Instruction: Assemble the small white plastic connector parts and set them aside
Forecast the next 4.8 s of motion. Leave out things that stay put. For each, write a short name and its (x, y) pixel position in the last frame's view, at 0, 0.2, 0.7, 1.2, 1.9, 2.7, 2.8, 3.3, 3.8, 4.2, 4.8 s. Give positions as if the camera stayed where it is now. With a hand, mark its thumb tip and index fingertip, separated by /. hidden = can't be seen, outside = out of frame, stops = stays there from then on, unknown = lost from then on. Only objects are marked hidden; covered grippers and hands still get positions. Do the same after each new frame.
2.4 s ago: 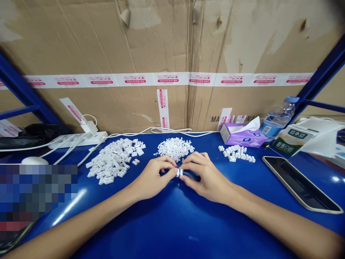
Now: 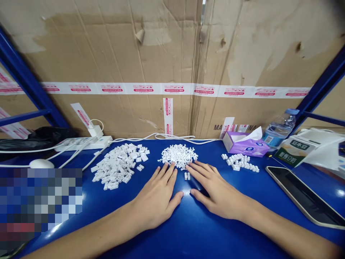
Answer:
white plastic connector: (187, 176) (187, 176) (225, 160) hidden hidden hidden hidden hidden hidden hidden hidden
white plastic connector: hidden hidden hidden (143, 158) (176, 180) stops
left hand: (184, 193)/(179, 171) (184, 193)/(180, 171) (183, 193)/(180, 173) (145, 161)/(145, 160) (174, 182)/(178, 181) (175, 183)/(178, 175) (175, 184)/(179, 176) (174, 184)/(179, 177) (175, 183)/(179, 177) (176, 183)/(178, 175) (176, 183)/(177, 181)
right hand: (192, 192)/(184, 168) (191, 191)/(181, 180) (223, 161)/(218, 163) (222, 160)/(218, 159) (203, 169)/(200, 167) (187, 170)/(188, 168) (187, 171)/(188, 170) (190, 172)/(185, 170) (191, 174)/(186, 173) (189, 175)/(183, 174) (189, 174)/(184, 176)

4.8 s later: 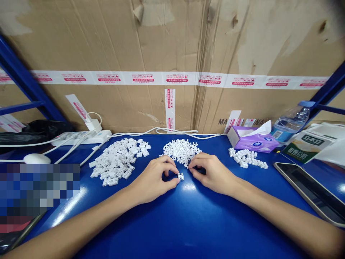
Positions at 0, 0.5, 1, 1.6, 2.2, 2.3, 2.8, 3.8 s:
tiny white plastic insert: (188, 169) (188, 171) (189, 171) (189, 172) (190, 174) (190, 172) (188, 176) (186, 178)
right hand: (193, 170)/(188, 172) (194, 171)/(189, 173) (193, 172)/(184, 171) (191, 172)/(185, 174) (190, 173)/(187, 175) (190, 173)/(186, 175) (190, 175)/(185, 178) (186, 178)/(181, 180)

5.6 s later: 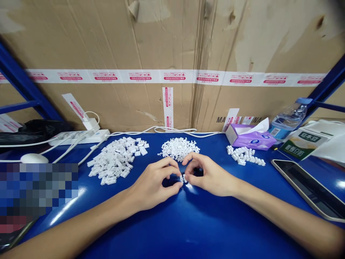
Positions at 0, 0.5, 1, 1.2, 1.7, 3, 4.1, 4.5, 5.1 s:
white plastic connector: (182, 179) (182, 180) (182, 178) (186, 175) (189, 172) (188, 171) (187, 171) (187, 172) (184, 176)
tiny white plastic insert: hidden hidden hidden hidden hidden hidden (163, 163) (163, 166) (180, 178)
left hand: (180, 182)/(183, 179) (179, 183)/(181, 182) (179, 179)/(181, 178) (173, 170)/(174, 170) (167, 163)/(167, 167) (168, 162)/(167, 165) (161, 162)/(167, 164) (160, 165)/(166, 171) (180, 175)/(182, 181)
right hand: (187, 179)/(183, 167) (186, 179)/(183, 177) (187, 181)/(180, 176) (190, 179)/(184, 173) (195, 176)/(191, 165) (192, 176)/(193, 172) (192, 176)/(188, 171) (192, 176)/(188, 172) (189, 179)/(184, 175)

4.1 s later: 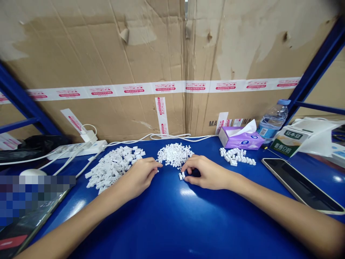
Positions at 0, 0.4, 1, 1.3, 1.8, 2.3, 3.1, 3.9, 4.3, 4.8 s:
white plastic connector: (182, 176) (182, 177) (178, 180) (177, 181) (176, 182) (176, 182) (176, 184) (182, 174) stops
tiny white plastic insert: (158, 169) (159, 172) (175, 182) (174, 181) (174, 182) hidden hidden hidden hidden hidden
left hand: (156, 168)/(163, 170) (156, 172)/(161, 177) (174, 180)/(176, 185) (173, 179)/(175, 184) (174, 179)/(175, 184) (173, 180)/(177, 180) (174, 181)/(176, 184) (170, 182)/(175, 175) (172, 184)/(175, 174) (173, 189)/(175, 173)
right hand: (186, 180)/(183, 176) (186, 181)/(183, 177) (183, 183)/(179, 180) (182, 184)/(178, 181) (181, 186)/(178, 182) (181, 187)/(177, 183) (181, 186)/(177, 185) (186, 179)/(184, 174) (187, 179)/(184, 174) (187, 186)/(182, 171)

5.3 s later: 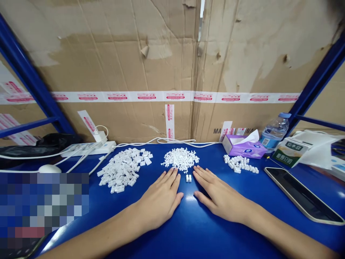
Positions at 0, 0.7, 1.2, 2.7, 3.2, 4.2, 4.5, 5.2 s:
white plastic connector: (189, 178) (194, 181) (231, 164) hidden hidden hidden hidden hidden
white plastic connector: hidden hidden hidden (167, 175) (178, 173) (182, 181) stops
left hand: (184, 194)/(183, 177) (183, 194)/(183, 177) (183, 194)/(183, 177) (163, 174)/(168, 177) (174, 179)/(180, 175) (180, 184)/(182, 181) (180, 183)/(182, 181) (180, 186)/(181, 185)
right hand: (194, 195)/(190, 173) (198, 185)/(194, 187) (230, 167)/(225, 167) (214, 167)/(214, 170) (211, 171)/(211, 174) (195, 175)/(196, 177) (193, 174)/(187, 170) (191, 178)/(188, 181)

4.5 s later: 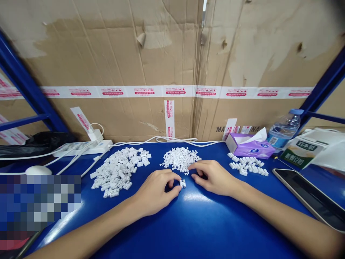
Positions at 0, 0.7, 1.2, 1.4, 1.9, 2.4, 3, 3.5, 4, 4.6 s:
tiny white plastic insert: hidden (189, 181) (187, 186) (187, 188) (187, 189) (188, 192) (189, 196) (186, 188) stops
left hand: (180, 186)/(183, 183) (180, 190)/(181, 189) (182, 192)/(184, 191) stops
right hand: (194, 176)/(188, 172) (193, 181)/(189, 184) (189, 185)/(186, 189) (189, 186)/(186, 190) (189, 186)/(186, 191) (187, 192)/(186, 192) (192, 198)/(190, 189) (188, 191)/(187, 190) stops

